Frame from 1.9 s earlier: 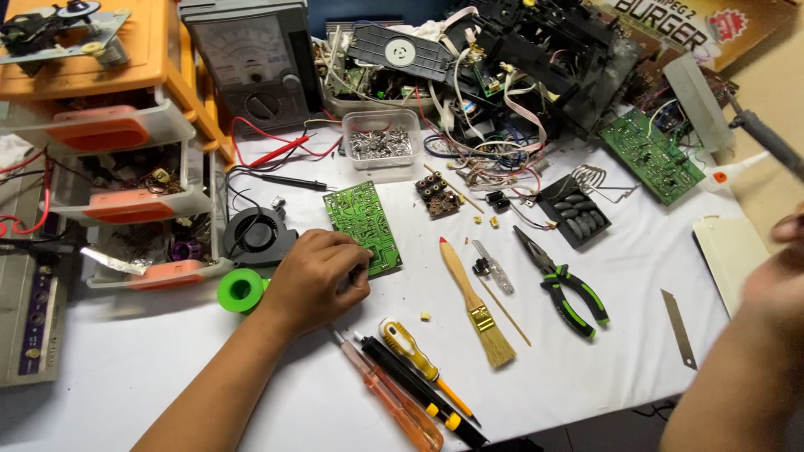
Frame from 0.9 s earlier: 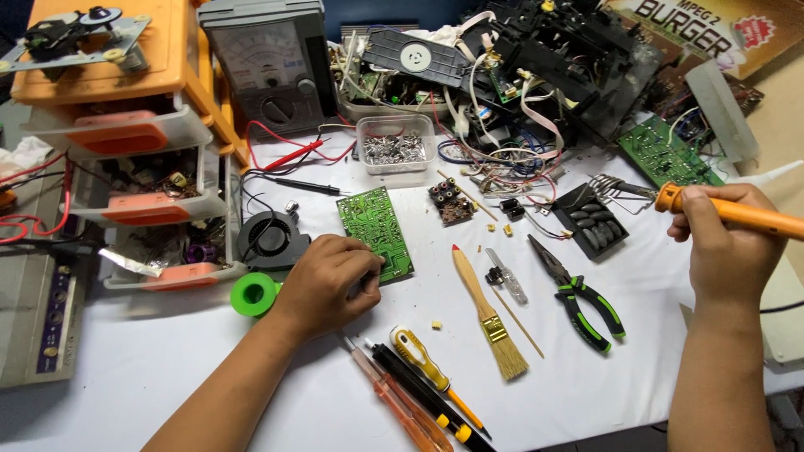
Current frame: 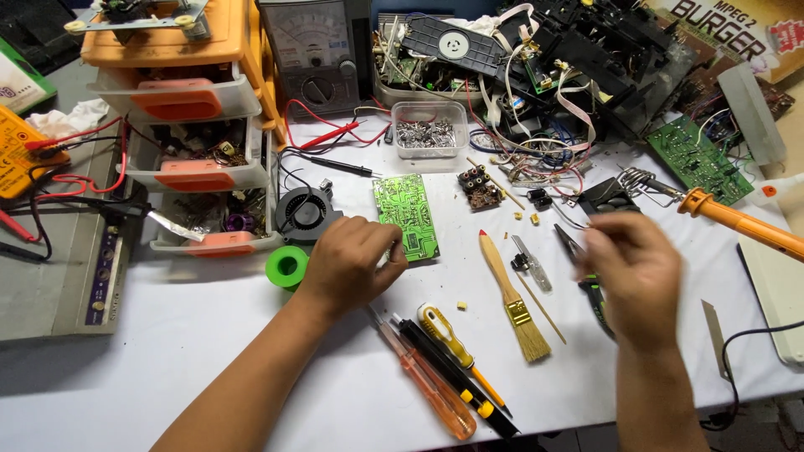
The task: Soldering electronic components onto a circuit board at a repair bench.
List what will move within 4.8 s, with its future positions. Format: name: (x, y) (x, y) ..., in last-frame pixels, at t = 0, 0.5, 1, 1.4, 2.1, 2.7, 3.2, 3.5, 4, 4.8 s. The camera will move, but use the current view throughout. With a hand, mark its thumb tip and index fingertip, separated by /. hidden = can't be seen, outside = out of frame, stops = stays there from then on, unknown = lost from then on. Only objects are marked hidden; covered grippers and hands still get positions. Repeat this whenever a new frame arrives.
brown circuit board with green underside: (406, 218) (406, 218) (421, 206) (423, 211) (422, 215) (422, 215) (463, 177) (451, 179) (411, 218) (407, 218)
left hand: (392, 243)/(391, 247) (392, 242)/(392, 239) (396, 240)/(396, 243) (396, 242)/(396, 244) (397, 240)/(395, 245) (398, 242)/(394, 246) (387, 245)/(394, 236) (419, 271)/(401, 188) (404, 267)/(374, 187) (393, 269)/(364, 193)
right hand: (587, 235)/(590, 227) (430, 219)/(428, 211) (453, 225)/(451, 201) (454, 229)/(452, 207) (453, 231)/(450, 213) (451, 231)/(448, 209) (486, 205)/(501, 166) (465, 218)/(466, 185) (438, 246)/(423, 236) (477, 221)/(473, 204)

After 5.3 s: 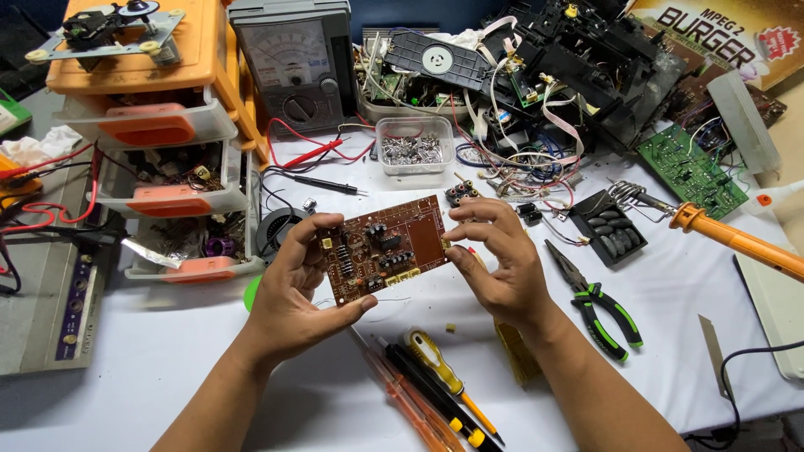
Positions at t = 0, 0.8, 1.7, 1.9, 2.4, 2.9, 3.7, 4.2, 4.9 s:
brown circuit board with green underside: (384, 249) (409, 264) (413, 271) (413, 271) (412, 275) (411, 279) (400, 246) stops
left hand: (370, 303)/(342, 222) (377, 307)/(365, 218) (387, 307)/(377, 217) (388, 308)/(379, 218) (387, 312)/(380, 222) (388, 313)/(378, 212) (372, 269)/(368, 230) (379, 284)/(371, 231) (379, 301)/(370, 241)
right hand: (450, 249)/(447, 237) (449, 319)/(456, 217) (444, 319)/(449, 228) (441, 321)/(446, 231) (430, 325)/(441, 235) (432, 330)/(441, 238) (420, 278)/(426, 264) (423, 280)/(428, 265) (423, 293)/(430, 273)

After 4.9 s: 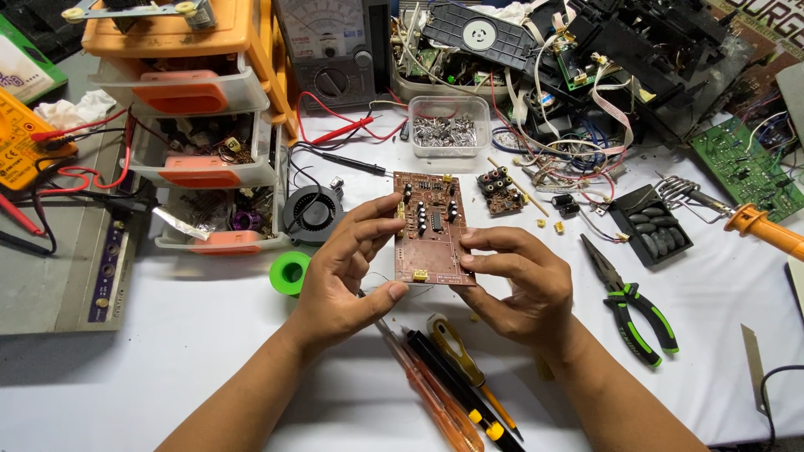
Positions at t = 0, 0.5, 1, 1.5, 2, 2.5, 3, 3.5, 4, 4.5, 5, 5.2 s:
brown circuit board with green underside: (431, 229) (432, 229) (439, 221) (434, 220) (375, 167) (358, 162) (416, 218) (312, 183) (363, 204) (404, 222) (410, 222) (412, 224)
left hand: (408, 288)/(401, 225) (405, 291)/(402, 227) (398, 276)/(382, 189) (410, 277)/(402, 203) (389, 239)/(374, 191) (378, 234)/(365, 190) (416, 278)/(411, 226) (326, 209)/(309, 194) (380, 244)/(360, 205) (410, 258)/(389, 236) (410, 254)/(401, 217) (410, 252)/(404, 222)
right hand: (453, 282)/(463, 263) (455, 284)/(462, 264) (455, 275)/(465, 261) (444, 277)/(446, 269) (515, 219)/(531, 190) (572, 202)/(582, 168) (454, 241)/(442, 198) (412, 193)/(410, 187) (432, 214)/(425, 210) (485, 232)/(477, 223) (462, 237)/(456, 226) (463, 238)/(454, 229)

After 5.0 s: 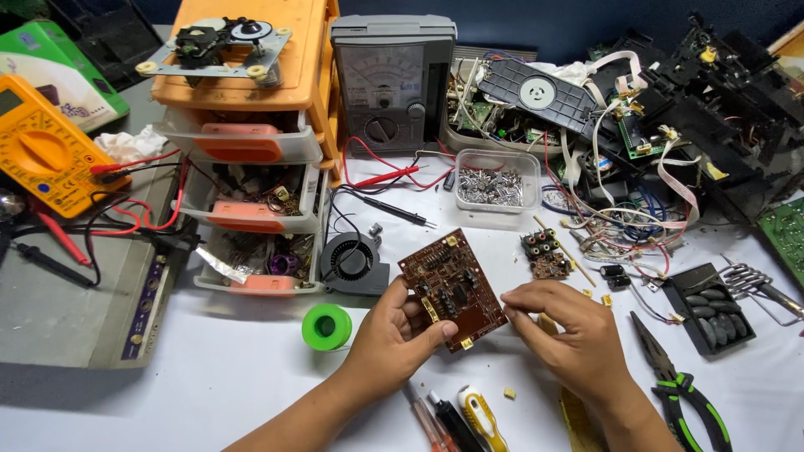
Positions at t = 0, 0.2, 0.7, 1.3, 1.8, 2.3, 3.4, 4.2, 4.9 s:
brown circuit board with green underside: (454, 289) (455, 286) (452, 284) (452, 292) (458, 332) (462, 319) (483, 329) (483, 332) (494, 339)
left hand: (452, 326)/(442, 280) (452, 323)/(445, 284) (450, 321)/(445, 283) (451, 329)/(443, 289) (447, 339)/(445, 304) (457, 341)/(441, 279) (458, 342)/(446, 278) (459, 342)/(450, 280) (465, 349)/(462, 288)
right hand: (508, 313)/(503, 300) (509, 314)/(501, 303) (513, 316)/(504, 305) (514, 320)/(506, 308) (499, 324)/(497, 308) (519, 323)/(526, 297) (517, 330)/(525, 311) (518, 325)/(516, 297) (510, 326)/(509, 303)

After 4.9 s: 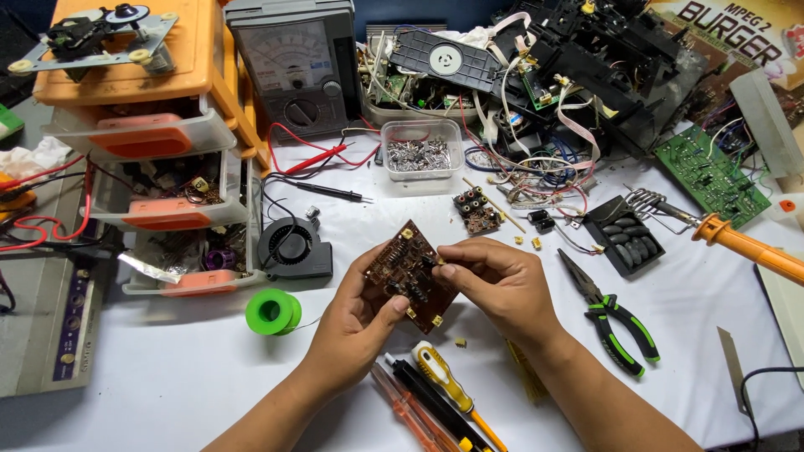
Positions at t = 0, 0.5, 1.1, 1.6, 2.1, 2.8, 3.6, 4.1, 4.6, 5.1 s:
orange soldering iron: (730, 239) (730, 239) (730, 239) (730, 239) (730, 239) (730, 239) (730, 239) (735, 242) (673, 247) (600, 252)
brown circuit board with green underside: (413, 276) (421, 287) (425, 294) (420, 274) (417, 275) stops
small yellow connector: (440, 262) (437, 269) (433, 276) (442, 269) (450, 253) (446, 248) (362, 216) (378, 206) (378, 211) (379, 213)
left hand: (403, 301)/(395, 246) (423, 321)/(421, 266) (432, 335)/(419, 284) (410, 307)/(399, 259) (397, 280)/(383, 235) (442, 257)/(445, 240) (355, 219)/(362, 208) (371, 213)/(380, 200) (372, 215)/(379, 204) (375, 220)/(376, 213)
right hand: (443, 272)/(440, 252) (440, 281)/(442, 265) (437, 289)/(440, 275) (447, 283)/(448, 264) (455, 267)/(459, 247) (446, 254)/(457, 247) (687, 275)/(676, 282) (740, 239)/(741, 234) unknown

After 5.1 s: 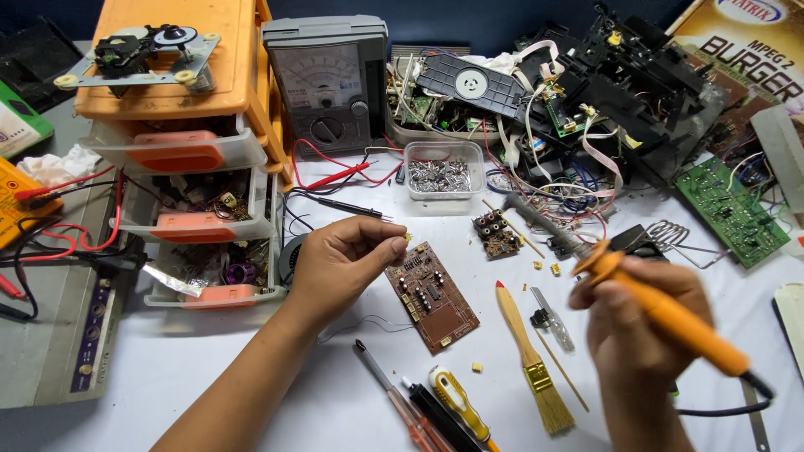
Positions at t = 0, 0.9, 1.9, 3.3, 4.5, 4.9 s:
orange soldering iron: (624, 284) (541, 323) stops
right hand: (616, 287)/(632, 269) (523, 324)/(537, 306) (522, 329)/(537, 311) (516, 328)/(532, 311) (514, 331)/(531, 314) (520, 327)/(537, 312)

